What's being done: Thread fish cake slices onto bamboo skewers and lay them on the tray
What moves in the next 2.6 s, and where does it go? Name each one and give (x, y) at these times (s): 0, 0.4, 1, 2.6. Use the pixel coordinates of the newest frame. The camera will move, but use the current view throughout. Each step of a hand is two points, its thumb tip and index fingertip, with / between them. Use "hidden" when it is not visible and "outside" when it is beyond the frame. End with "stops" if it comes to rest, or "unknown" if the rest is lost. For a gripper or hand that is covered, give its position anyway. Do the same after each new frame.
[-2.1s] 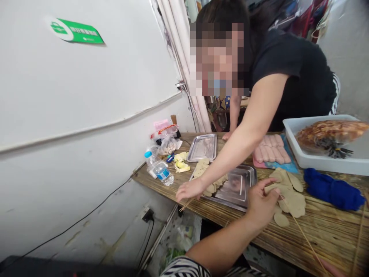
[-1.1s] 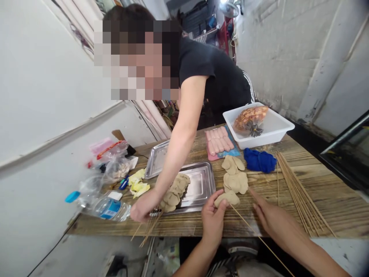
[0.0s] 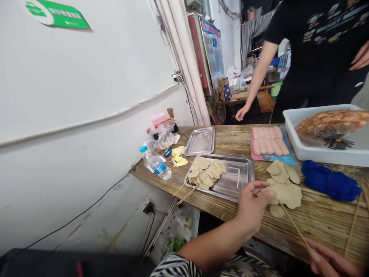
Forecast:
bamboo skewer: (296, 227) (296, 232) (300, 231) (307, 234)
beige fish cake slice: (271, 195) (275, 199) (277, 205) (291, 211)
left hand: (278, 193)/(270, 185) (274, 194)/(269, 192) (276, 195)/(274, 196) (287, 202)/(284, 203)

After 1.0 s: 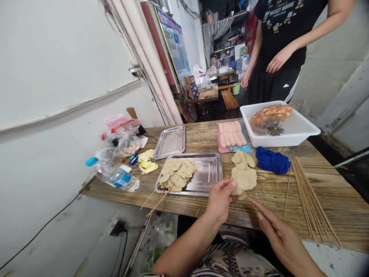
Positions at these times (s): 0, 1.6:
beige fish cake slice: (238, 190) (247, 193)
left hand: (236, 182)/(235, 183) (244, 186)/(243, 187)
right hand: (259, 217)/(249, 201) (267, 221)/(254, 202)

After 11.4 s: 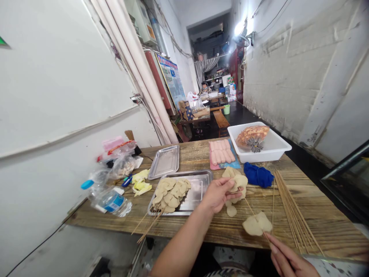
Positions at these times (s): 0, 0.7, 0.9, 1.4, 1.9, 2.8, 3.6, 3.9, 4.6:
bamboo skewer: hidden (258, 223) (260, 222) (264, 219) (266, 220) (280, 215) (276, 216) (276, 217) hidden
beige fish cake slice: hidden (257, 223) (259, 221) (262, 214) (264, 216) (280, 218) (277, 219) (278, 221) hidden
beige fish cake slice: (238, 182) (241, 184) (246, 188) (257, 197) (259, 199) (273, 202) (270, 204) (270, 205) hidden
left hand: (235, 180)/(238, 180) (239, 181)/(240, 182) (243, 185)/(244, 185) (258, 198)/(256, 193) (259, 206)/(254, 195) (235, 191)/(229, 192) (226, 173)/(225, 174) unknown

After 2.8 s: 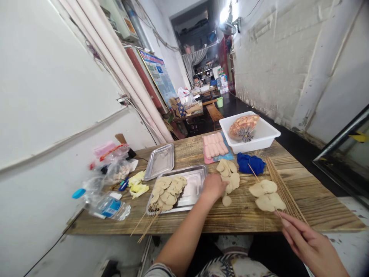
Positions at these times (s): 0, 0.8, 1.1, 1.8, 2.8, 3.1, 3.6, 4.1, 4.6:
bamboo skewer: (270, 199) (266, 201) (267, 201) hidden (242, 207) stops
beige fish cake slice: (270, 202) (268, 204) (269, 205) hidden (244, 209) (244, 211) (245, 210) stops
beige fish cake slice: (263, 188) (261, 190) (261, 191) hidden (236, 197) stops
beige fish cake slice: hidden (224, 168) (224, 168) (225, 166) (215, 170) (216, 169) (220, 172) (218, 171) (217, 171)
left hand: (228, 182)/(223, 184) (219, 166)/(218, 167) unknown

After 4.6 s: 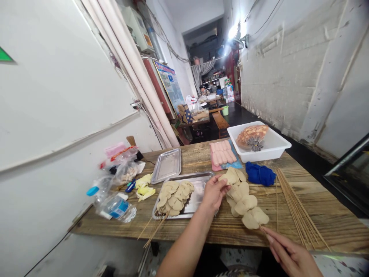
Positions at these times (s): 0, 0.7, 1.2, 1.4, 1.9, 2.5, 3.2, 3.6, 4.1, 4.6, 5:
bamboo skewer: (253, 216) (253, 215) (254, 213) (255, 212) (254, 211) (253, 207) (252, 209) (258, 210) (277, 203) (282, 206) (280, 206)
beige fish cake slice: (255, 219) (255, 217) (256, 215) (256, 214) (256, 213) (254, 208) (252, 209) (257, 209) (279, 206) (284, 209) (283, 210)
beige fish cake slice: (246, 205) (247, 203) (247, 201) (248, 201) (247, 200) (246, 195) (244, 196) (251, 196) (271, 192) (275, 195) (274, 196)
beige fish cake slice: (230, 178) (233, 179) (235, 177) (235, 177) (237, 179) (239, 182) (239, 184) (244, 183) (266, 179) (271, 182) (270, 183)
left hand: (227, 179)/(223, 176) (230, 181)/(227, 179) (232, 179)/(230, 178) (231, 178)/(230, 177) (233, 179)/(232, 178) (237, 183)/(237, 181) (236, 183)/(238, 179) (242, 189)/(247, 188) (226, 178)/(225, 176) (230, 177)/(231, 172) (231, 177)/(231, 170)
right hand: (268, 240)/(259, 227) (269, 239)/(259, 226) (269, 237)/(260, 225) (270, 236)/(259, 224) (270, 235)/(259, 223) (266, 229)/(257, 218) (265, 230)/(258, 223) (268, 229)/(261, 222) (290, 228)/(283, 221) (297, 234)/(290, 225) (295, 233)/(288, 224)

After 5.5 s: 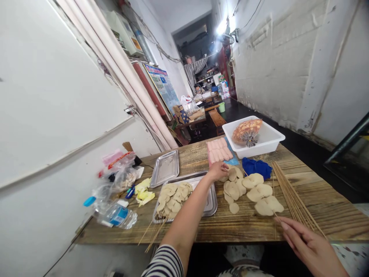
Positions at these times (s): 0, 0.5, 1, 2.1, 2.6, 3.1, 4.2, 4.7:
bamboo skewer: (267, 203) (262, 206) (257, 208) (253, 210) (253, 210) (253, 209) stops
beige fish cake slice: (269, 206) (264, 209) (259, 211) (255, 212) (255, 213) (255, 211) stops
beige fish cake slice: (259, 193) (255, 195) (249, 198) (245, 199) (246, 199) (246, 198) stops
beige fish cake slice: (253, 181) (248, 183) (243, 185) (239, 187) (239, 187) (239, 186) stops
left hand: (229, 176)/(230, 169) (237, 173)/(233, 169) (229, 171)/(225, 168) (225, 171)/(222, 169) (225, 171)/(223, 169) (229, 173)/(227, 170) stops

